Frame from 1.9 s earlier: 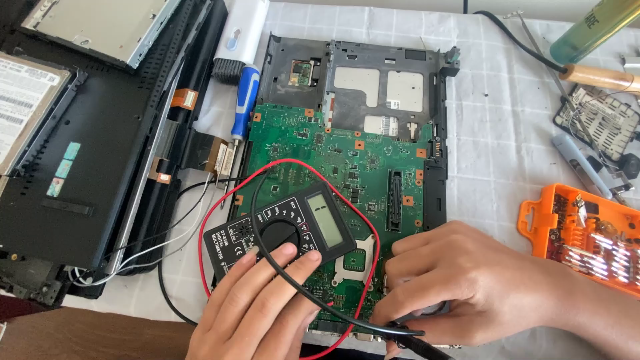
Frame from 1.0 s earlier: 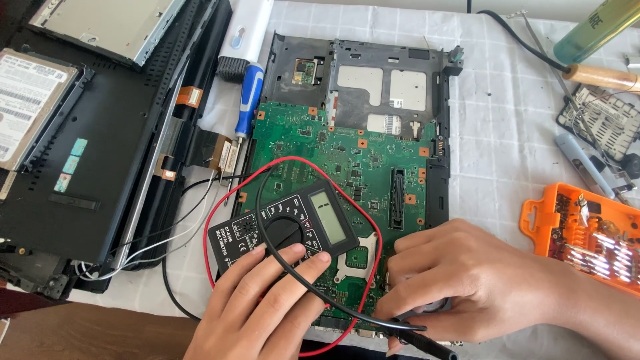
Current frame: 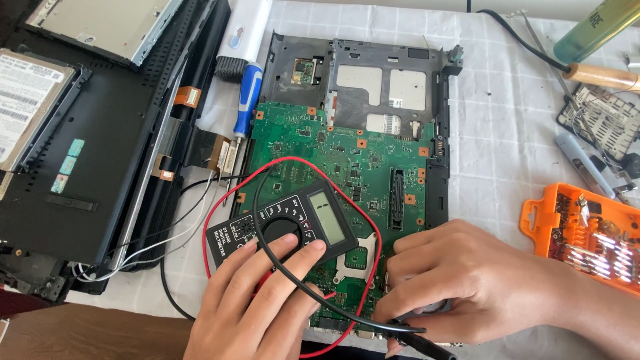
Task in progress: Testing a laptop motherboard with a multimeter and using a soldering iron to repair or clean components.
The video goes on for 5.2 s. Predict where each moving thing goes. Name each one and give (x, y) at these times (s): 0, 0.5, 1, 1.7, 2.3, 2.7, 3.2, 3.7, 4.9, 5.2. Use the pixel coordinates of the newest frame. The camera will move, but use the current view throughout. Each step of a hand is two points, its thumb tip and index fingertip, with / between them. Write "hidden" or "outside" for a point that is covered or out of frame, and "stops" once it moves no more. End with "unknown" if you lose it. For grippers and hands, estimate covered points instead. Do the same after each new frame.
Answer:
black multimeter probe: (422, 344) (423, 346) (422, 345) (422, 344) (422, 342) (421, 339) (413, 318) (414, 320) (420, 325) (421, 325)
red multimeter probe: (327, 297) (330, 299) (331, 297) (331, 295) (334, 294) hidden hidden hidden (284, 300) (280, 277)
left hand: (315, 290)/(319, 295) (309, 289)/(321, 297) (311, 284)/(327, 256) (310, 286)/(326, 260) (321, 298)/(327, 279) (320, 299)/(329, 276) (316, 297)/(323, 291) (325, 299)/(331, 279) (265, 288)/(276, 296) (233, 273)/(266, 276)
right hand: (394, 327)/(375, 324) (395, 323)/(376, 325) (395, 323)/(375, 324) (395, 325)/(377, 324) (390, 327)/(382, 321) (389, 330)/(384, 321) (388, 349)/(375, 316) stops

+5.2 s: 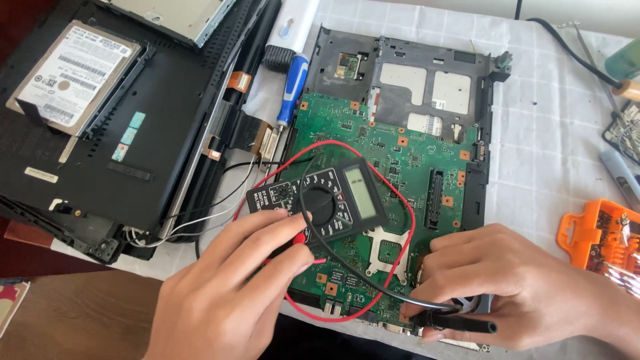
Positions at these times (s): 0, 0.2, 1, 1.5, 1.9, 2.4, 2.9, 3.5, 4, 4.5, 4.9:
black multimeter probe: (455, 322) (454, 321) (457, 322) (456, 322) (456, 322) (455, 321) (454, 323) (455, 323) (456, 324) (456, 314) (462, 163)
red multimeter probe: (317, 262) (316, 262) (342, 257) (342, 257) (342, 258) (343, 258) (345, 261) (344, 260) (344, 260) (324, 258) (300, 177)
left hand: (274, 253)/(304, 259) (272, 254)/(300, 262) (315, 248)/(335, 245) (315, 251)/(333, 256) (316, 252)/(334, 259) (316, 252)/(334, 259) (320, 249)/(335, 263) (321, 251)/(331, 265) (319, 251)/(331, 263) (305, 258)/(315, 258) (257, 220)/(295, 202)
right hand: (422, 341)/(402, 318) (422, 342)/(405, 319) (424, 334)/(409, 315) (428, 331)/(412, 314) (425, 333)/(411, 314) (421, 335)/(408, 313) (423, 333)/(410, 315) (422, 333)/(409, 314) (421, 334)/(408, 314) (433, 345)/(406, 318) (414, 193)/(402, 185)

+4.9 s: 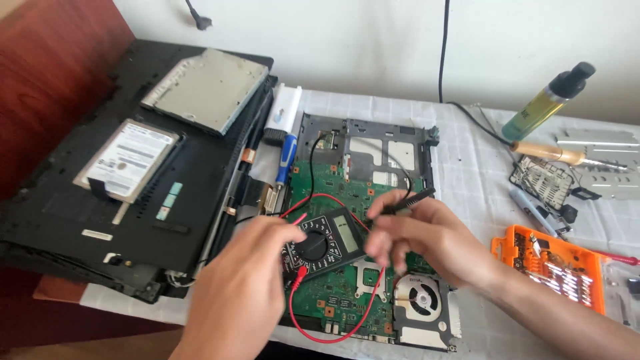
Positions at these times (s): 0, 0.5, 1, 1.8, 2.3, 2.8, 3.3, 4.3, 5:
black digital multimeter: (314, 246) (317, 245) (323, 250) (323, 246) (322, 247) (317, 241) (313, 246) (397, 168) (467, 141)
black multimeter probe: (408, 202) (362, 221) (366, 217) (360, 217) (363, 220) (359, 242) (359, 242) hidden hidden
red multimeter probe: (299, 220) (312, 220) (339, 244) (319, 222) (309, 222) (309, 253) (313, 265) (331, 165) (384, 107)
left hand: (269, 254)/(297, 238) (309, 250)/(314, 239) (303, 235)/(301, 249) (318, 249)/(295, 249) (316, 257)/(295, 253) (284, 235)/(291, 189) (316, 302)/(320, 228) (387, 217)/(359, 132) (465, 186)/(439, 70)
right hand: (380, 225)/(371, 221) (341, 275)/(339, 212) (352, 278)/(340, 212) (342, 280)/(339, 214) (343, 283)/(338, 213) (358, 280)/(353, 206) (355, 253)/(337, 222) (430, 242)/(443, 152) (475, 224)/(441, 194)

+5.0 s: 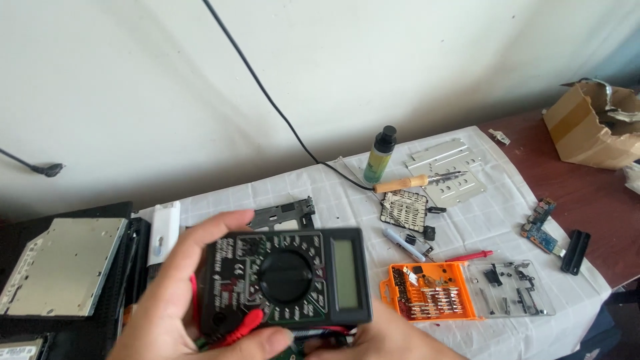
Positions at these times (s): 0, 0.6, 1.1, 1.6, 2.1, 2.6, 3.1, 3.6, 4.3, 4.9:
black digital multimeter: (285, 278) (496, 214) (540, 191) (503, 199) (484, 205) (480, 206) stops
wooden-handled soldering iron: (419, 181) (419, 181) (419, 181) (427, 180) (424, 182) (414, 135) (75, 210) (43, 303) (73, 337) (148, 337)
blue and white screwdriver: (179, 287) (179, 287) (179, 287) (179, 287) (179, 287) (179, 287) (179, 287) (174, 292) (242, 236) (371, 209)
left hand: (287, 328)/(254, 211) (417, 288)/(395, 225) (419, 217)/(416, 183) (428, 217)/(425, 182) (408, 185)/(415, 180) (404, 163)/(414, 133) (63, 241)/(74, 211) (36, 346)/(43, 308) outside/(44, 336) (127, 319)/(122, 304)
right hand: (303, 358)/(278, 332) (523, 211)/(518, 223) (554, 180)/(569, 195) (517, 188)/(508, 213) (492, 206)/(520, 213) (488, 204)/(509, 194) (451, 219)/(454, 196) (169, 293)/(196, 280) (246, 212)/(249, 221) (379, 190)/(365, 188)

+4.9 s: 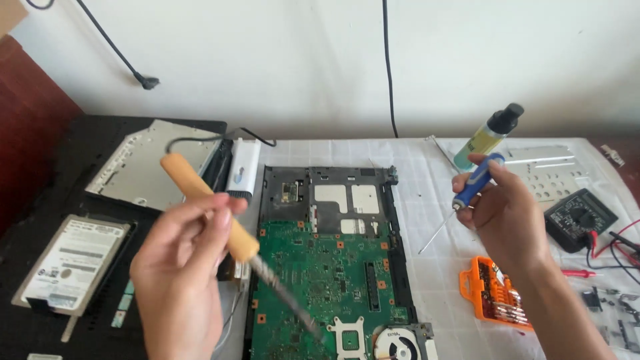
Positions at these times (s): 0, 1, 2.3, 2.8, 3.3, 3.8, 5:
wooden-handled soldering iron: (240, 243) (269, 228) (268, 220) (272, 214) (281, 211) (276, 213) (275, 215)
blue and white screwdriver: (476, 183) (433, 220) (436, 215) (426, 222) (427, 240) (404, 254) (406, 250)
left hand: (224, 218)/(221, 203) (240, 205)/(250, 190) (245, 190)/(245, 198) (240, 189)/(250, 172) (272, 177)/(265, 174) (261, 179)/(258, 193) (267, 190)/(269, 207)
right hand: (494, 162)/(471, 160) (413, 212)/(405, 208) (448, 185)/(421, 209) (423, 204)/(418, 224) (423, 219)/(419, 239) (403, 244)/(395, 255) (410, 232)/(404, 252)

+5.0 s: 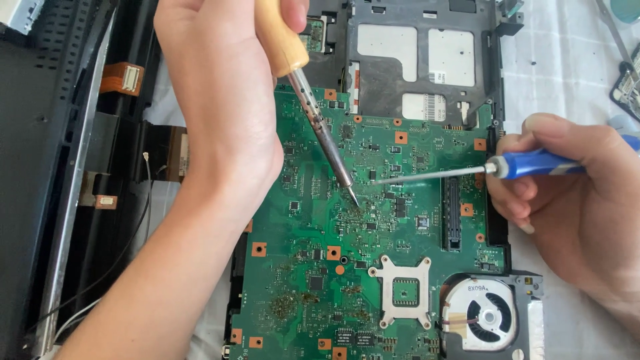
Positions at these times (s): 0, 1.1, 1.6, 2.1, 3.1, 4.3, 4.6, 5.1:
wooden-handled soldering iron: (287, 54) (285, 53) (291, 60) (299, 63) (301, 64) (302, 69) stops
blue and white screwdriver: (560, 162) (561, 171) (568, 173) (566, 173) (567, 173) (574, 175) stops
left hand: outside/(272, 31) outside/(261, 21) outside outside outside outside outside outside
right hand: (543, 128)/(517, 163) (535, 143)/(516, 172) (540, 145)/(518, 172) (539, 144)/(518, 174) (540, 146)/(517, 176) (540, 145)/(521, 179) stops

